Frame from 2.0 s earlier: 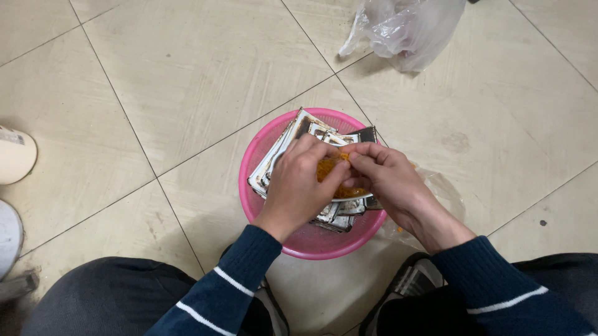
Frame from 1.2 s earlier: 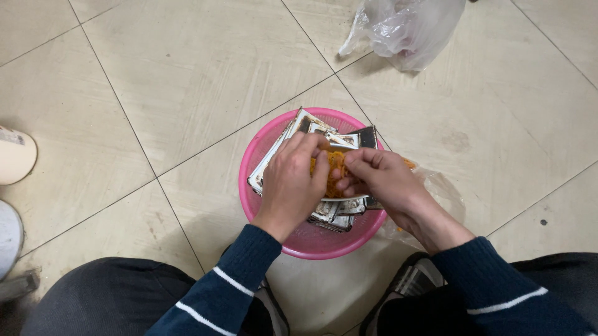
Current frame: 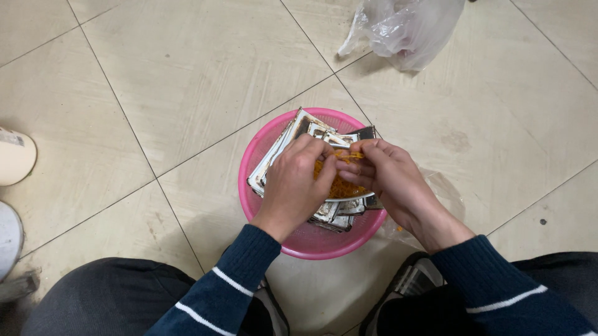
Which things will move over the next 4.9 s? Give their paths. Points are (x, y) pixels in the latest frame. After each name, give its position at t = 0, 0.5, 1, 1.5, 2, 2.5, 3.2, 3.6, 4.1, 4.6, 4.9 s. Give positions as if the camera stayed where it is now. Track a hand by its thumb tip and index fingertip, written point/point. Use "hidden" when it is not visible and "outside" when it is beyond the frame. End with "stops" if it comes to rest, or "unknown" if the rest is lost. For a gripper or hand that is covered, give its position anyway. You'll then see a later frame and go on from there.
left hand: (331, 160)/(330, 162) (332, 162)/(330, 163) (323, 158)/(323, 161) (345, 160)/(352, 163) (332, 153)/(337, 163) (341, 168)/(337, 164) (342, 163)/(341, 159) (333, 156)/(333, 156) (334, 164)/(332, 162) (336, 167)/(331, 170) (332, 163)/(330, 164)
right hand: (367, 143)/(355, 152) (347, 159)/(344, 162) (359, 149)/(351, 153) (357, 151)/(351, 157) (364, 150)/(359, 150) (351, 156)/(347, 153) (348, 158)/(344, 156) (362, 148)/(356, 152) (348, 156)/(345, 158) (345, 157)/(342, 161) (355, 151)/(348, 158)

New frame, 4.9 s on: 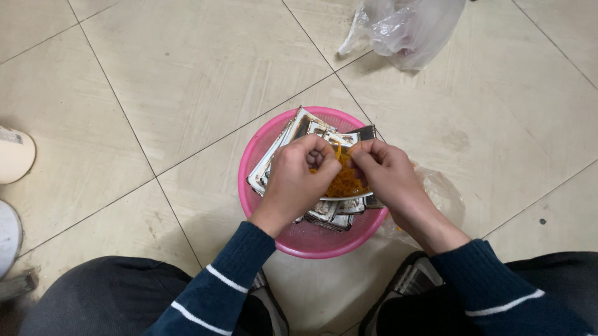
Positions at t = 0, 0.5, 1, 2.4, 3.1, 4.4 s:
left hand: (332, 163)/(330, 164) (334, 160)/(332, 164) (324, 145)/(327, 154) (326, 150)/(327, 155) (331, 160)/(324, 161) (334, 158)/(336, 156)
right hand: (355, 150)/(348, 157) (345, 159)/(343, 162) (353, 155)/(350, 160) (360, 158)/(351, 159) (358, 157)/(358, 163) (351, 154)/(339, 157)

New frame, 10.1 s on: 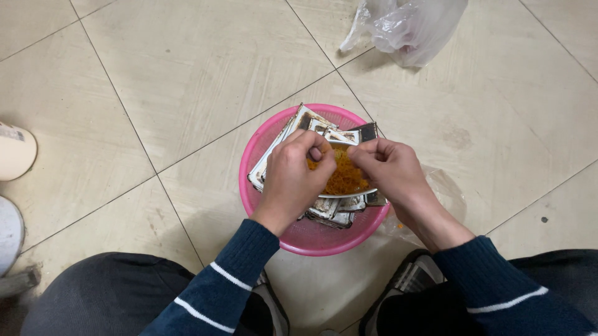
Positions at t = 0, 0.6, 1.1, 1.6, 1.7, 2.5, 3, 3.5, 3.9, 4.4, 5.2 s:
orange marigold flower piece: (349, 151) (352, 146) (349, 163) (343, 152) (341, 152) (341, 151) (342, 156) (352, 150) (342, 155) (354, 149) (342, 154)
left hand: (328, 156)/(327, 156) (328, 152)/(331, 156) (341, 172)/(344, 161) (334, 159)/(335, 160) (334, 157)/(333, 160) (337, 159)/(334, 156) (338, 164)/(333, 163) (333, 162)/(324, 158) (332, 161)/(322, 164) (328, 163)/(323, 165) (333, 164)/(335, 160)
right hand: (349, 153)/(351, 158) (375, 133)/(351, 145) (357, 151)/(348, 140) (352, 149)/(343, 154) (346, 151)/(343, 159) (346, 157)/(342, 159) (347, 163)/(341, 164) (359, 149)/(348, 157) (350, 156)/(353, 159) (365, 145)/(347, 149) (353, 150)/(342, 147)

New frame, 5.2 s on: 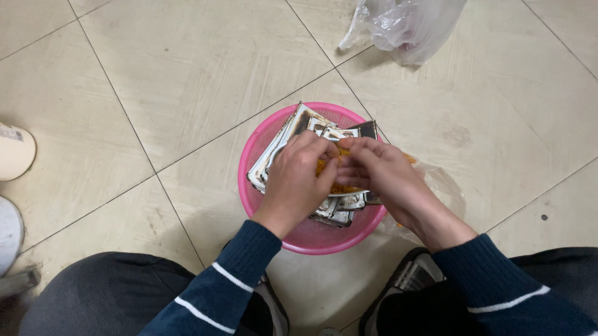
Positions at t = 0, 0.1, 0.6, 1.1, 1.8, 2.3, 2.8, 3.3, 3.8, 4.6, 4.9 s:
left hand: (332, 163)/(334, 159) (332, 163)/(333, 158) (329, 159)/(329, 158) (336, 159)/(334, 158) (334, 163)/(330, 163) (323, 152)/(322, 153) (336, 160)/(332, 145) (338, 160)/(335, 159) (326, 152)/(325, 157) (329, 155)/(338, 146) (337, 161)/(340, 154)
right hand: (353, 148)/(341, 146) (345, 157)/(342, 145) (352, 152)/(349, 144) (354, 151)/(349, 138) (349, 166)/(341, 144) (355, 157)/(348, 144) (349, 158)/(346, 141) (346, 158)/(349, 140) (355, 150)/(348, 141) (358, 156)/(353, 139) (351, 154)/(348, 141)

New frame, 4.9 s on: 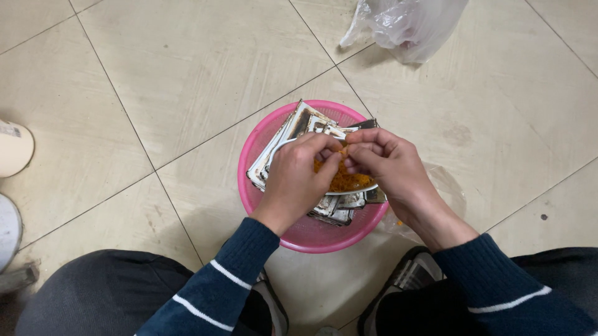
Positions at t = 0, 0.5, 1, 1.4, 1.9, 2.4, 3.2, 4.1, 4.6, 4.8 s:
left hand: (338, 159)/(341, 152) (329, 158)/(327, 157) (341, 167)/(338, 166) (320, 158)/(325, 157) (315, 164)/(304, 170) (307, 165)/(303, 168) (331, 176)/(329, 167) (369, 220)/(366, 214) stops
right hand: (352, 152)/(349, 139) (378, 133)/(354, 130) (376, 129)/(343, 123) (366, 150)/(361, 139) (368, 141)/(364, 142) (370, 160)/(367, 149) (428, 203)/(421, 197) (403, 205)/(411, 201) (395, 210)/(406, 200) (399, 209)/(405, 200)

